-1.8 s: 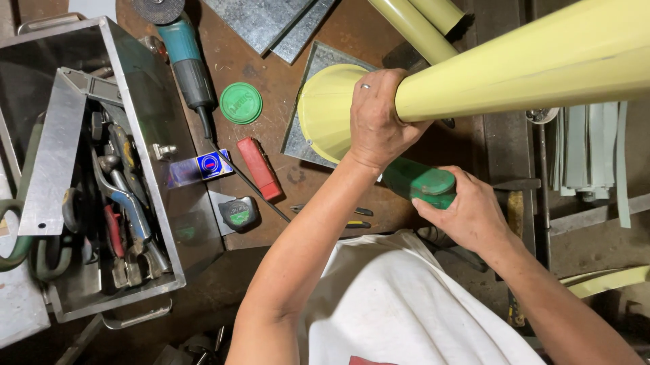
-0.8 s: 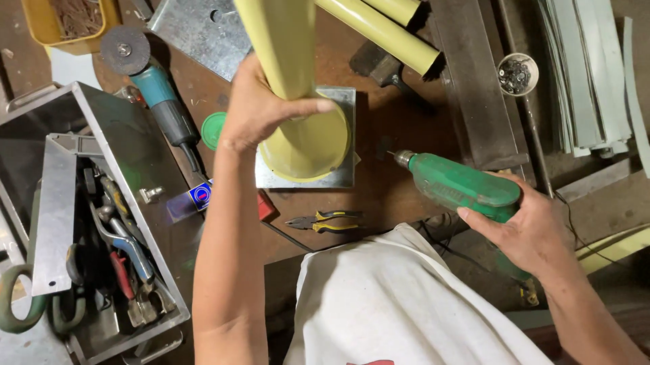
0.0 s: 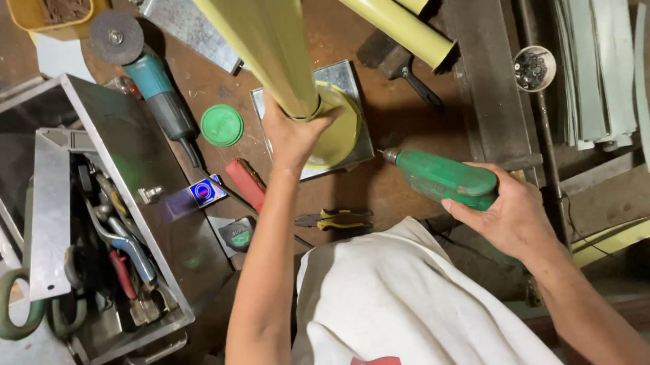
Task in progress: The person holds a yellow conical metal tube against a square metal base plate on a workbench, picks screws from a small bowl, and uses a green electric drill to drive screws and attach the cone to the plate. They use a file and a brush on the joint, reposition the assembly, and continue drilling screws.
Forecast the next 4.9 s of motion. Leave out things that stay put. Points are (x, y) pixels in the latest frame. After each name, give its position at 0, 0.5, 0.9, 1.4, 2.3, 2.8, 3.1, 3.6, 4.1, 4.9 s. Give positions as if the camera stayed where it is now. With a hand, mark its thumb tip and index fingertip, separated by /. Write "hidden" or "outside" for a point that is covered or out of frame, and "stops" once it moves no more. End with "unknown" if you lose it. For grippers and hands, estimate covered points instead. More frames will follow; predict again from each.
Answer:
yellow conical tube with square metal base: (300, 96) (332, 94) (358, 98) (359, 100) (363, 99) (362, 99) (363, 97) (371, 94) stops
green electric drill: (445, 180) (361, 182) (299, 182) (254, 184) (234, 184) (227, 185) (224, 182) (236, 176) (233, 174) (238, 175)
left hand: (343, 110)/(298, 78) (354, 109)/(332, 70) (370, 110)/(344, 90) (369, 105)/(348, 87) (372, 104)/(352, 84) (373, 105)/(352, 83) (374, 102)/(352, 81) (384, 100)/(362, 79) (383, 103)/(360, 81) (380, 104)/(358, 82)
right hand: (448, 205)/(465, 169) (431, 210)/(445, 170) (416, 207)/(425, 167) (408, 203)/(417, 165) (404, 201)/(412, 162) (402, 202)/(409, 162) (399, 200)/(407, 162) (404, 203)/(412, 160) (404, 199)/(413, 158) (404, 203)/(405, 159)

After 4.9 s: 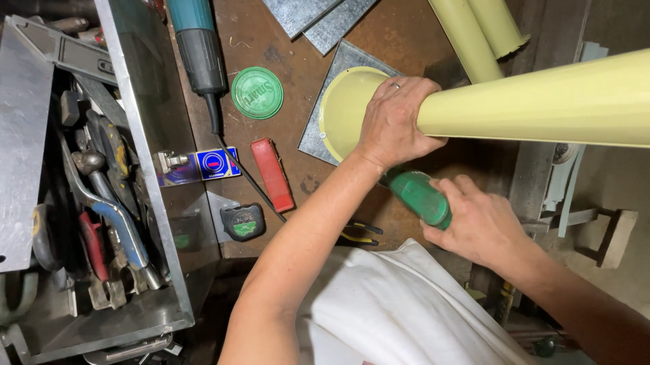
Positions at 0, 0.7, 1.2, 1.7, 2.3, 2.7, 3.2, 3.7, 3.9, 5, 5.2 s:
yellow conical tube with square metal base: (442, 114) (432, 113) (412, 91) (477, 147) (537, 168) (559, 177) (550, 180) (550, 164) (506, 152) (425, 153) (434, 156)
green electric drill: (419, 197) (482, 226) outside (588, 162) outside outside outside stops
left hand: (444, 127)/(434, 99) (435, 121)/(427, 95) (430, 125)/(419, 90) (488, 140)/(487, 116) (545, 163)/(544, 139) (564, 172)/(565, 145) (556, 175)/(554, 147) (564, 158)/(556, 136) (523, 140)/(503, 127) (416, 145)/(410, 144) (426, 147)/(419, 144)
right hand: (427, 227)/(437, 184) (442, 231)/(462, 191) (509, 172)/(504, 162) (438, 142)/(428, 146) (524, 136)/(525, 132) (517, 131)/(517, 130) (543, 130)/(541, 126) (524, 150)/(517, 150) (541, 166)/(533, 164) (612, 189)/(608, 185) (609, 190)/(607, 183)

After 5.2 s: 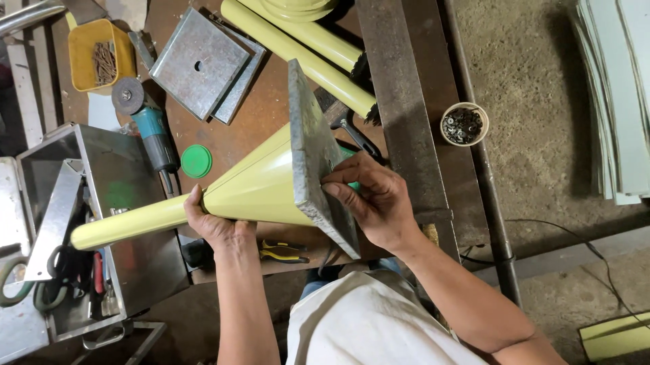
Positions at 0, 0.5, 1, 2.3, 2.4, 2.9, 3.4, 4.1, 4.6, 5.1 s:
yellow conical tube with square metal base: (242, 191) (242, 192) (244, 191) (235, 190) (233, 188) (334, 119) (435, 82) (419, 78) (425, 73) (426, 75)
left hand: (192, 188)/(206, 186) (190, 188)/(203, 185) (195, 189)/(205, 189) (176, 192)/(197, 181) (174, 191)/(195, 174) (355, 105)/(335, 91) (473, 78)/(446, 37) (452, 75)/(437, 45) (459, 58)/(432, 45) (462, 57)/(429, 26)
right hand: (328, 192)/(328, 185) (332, 188)/(331, 188) (333, 179)/(331, 187) (366, 170)/(354, 170) (394, 159)/(374, 163) (456, 159)/(451, 156) (465, 153)/(463, 156) (452, 151)/(453, 130) (507, 157)/(507, 156) (501, 136)/(493, 128)

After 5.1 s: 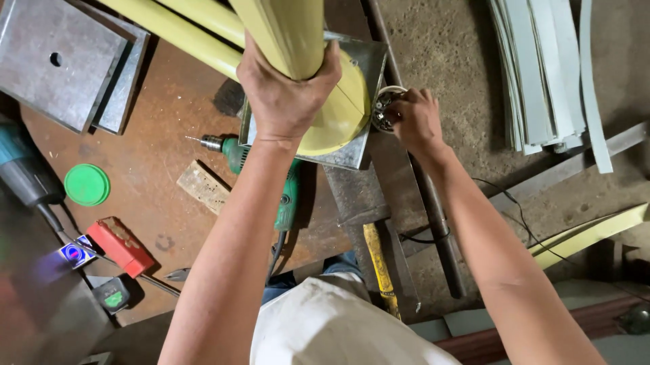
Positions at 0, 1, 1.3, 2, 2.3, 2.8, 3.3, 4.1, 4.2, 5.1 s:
yellow conical tube with square metal base: (305, 71) (310, 77) (312, 76) (320, 63) (322, 64) (322, 68) (318, 66) (321, 71) (322, 70) (322, 59)
hammer with yellow handle: (378, 259) (378, 259) (378, 259) (378, 259) (378, 259) (378, 259) (378, 259) (388, 253) (391, 253) (375, 179)
left hand: (335, 48)/(293, 17) (353, 41)/(308, 25) (353, 41)/(305, 23) (354, 33)/outside (359, 32)/(310, 4) (360, 32)/(311, 11) (357, 34)/(312, 11) (365, 41)/(316, 19) (364, 40)/(316, 17) (359, 46)/outside
right hand: (394, 117)/(385, 110) (355, 142)/(364, 139) (359, 144)/(363, 142) (420, 109)/(425, 103) (427, 103)/(430, 103) (364, 150)/(369, 139) (359, 146)/(365, 137) (385, 243)/(403, 234) (387, 243)/(406, 230) (381, 178)/(387, 146)

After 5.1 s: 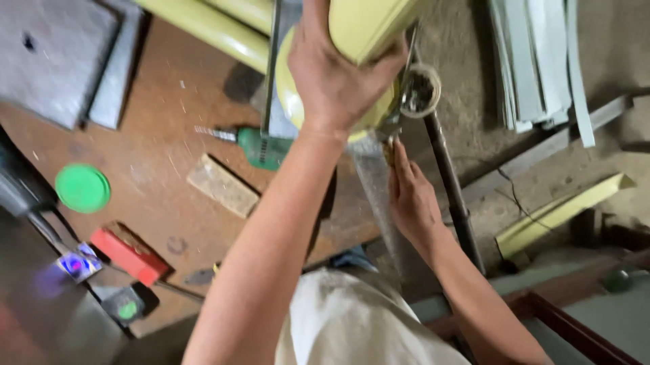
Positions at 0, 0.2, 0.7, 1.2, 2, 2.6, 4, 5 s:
yellow conical tube with square metal base: (355, 51) (353, 50) (352, 50) (351, 52) (351, 56) (346, 55) (341, 70) (351, 63)
hammer with yellow handle: (398, 177) (408, 180) (402, 181) (404, 204) (402, 229) (402, 229) (392, 189) (417, 195)
left hand: (395, 37)/outside (398, 38)/outside (391, 38)/(345, 2) (389, 42)/(342, 2) (395, 38)/outside (388, 37)/outside (396, 50)/(343, 16) (394, 44)/outside
right hand: (394, 174)/(399, 140) (409, 180)/(413, 144) (399, 174)/(406, 143) (400, 201)/(402, 173) (370, 139)/(378, 133) (409, 168)/(425, 160) (396, 211)/(407, 219) (410, 211)/(419, 212)

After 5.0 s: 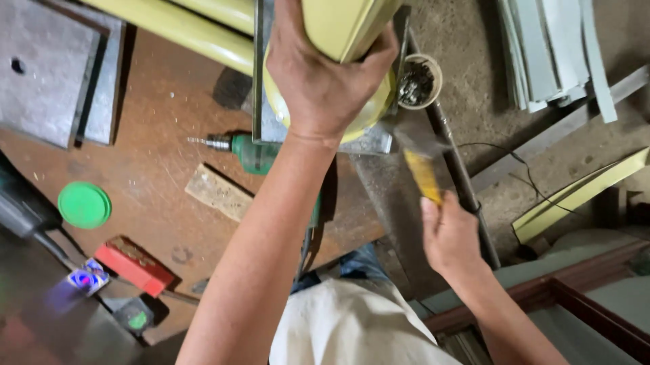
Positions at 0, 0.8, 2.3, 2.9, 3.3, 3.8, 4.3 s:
yellow conical tube with square metal base: (337, 51) (331, 47) (328, 46) (326, 45) (317, 45) (294, 57) (278, 65)
hammer with yellow handle: (427, 182) (408, 176) (419, 180) (416, 175) (414, 210) (413, 243) (444, 252)
left hand: (381, 24)/outside (381, 12)/outside (371, 19)/outside (369, 21)/outside (356, 16)/outside (333, 26)/(266, 13) (297, 61)/(272, 34)
right hand: (420, 200)/(430, 200) (418, 198)/(430, 196) (414, 191)/(426, 197) (414, 189)/(425, 195) (416, 219)/(429, 221) (397, 248)/(417, 240) (441, 68)/(407, 75)

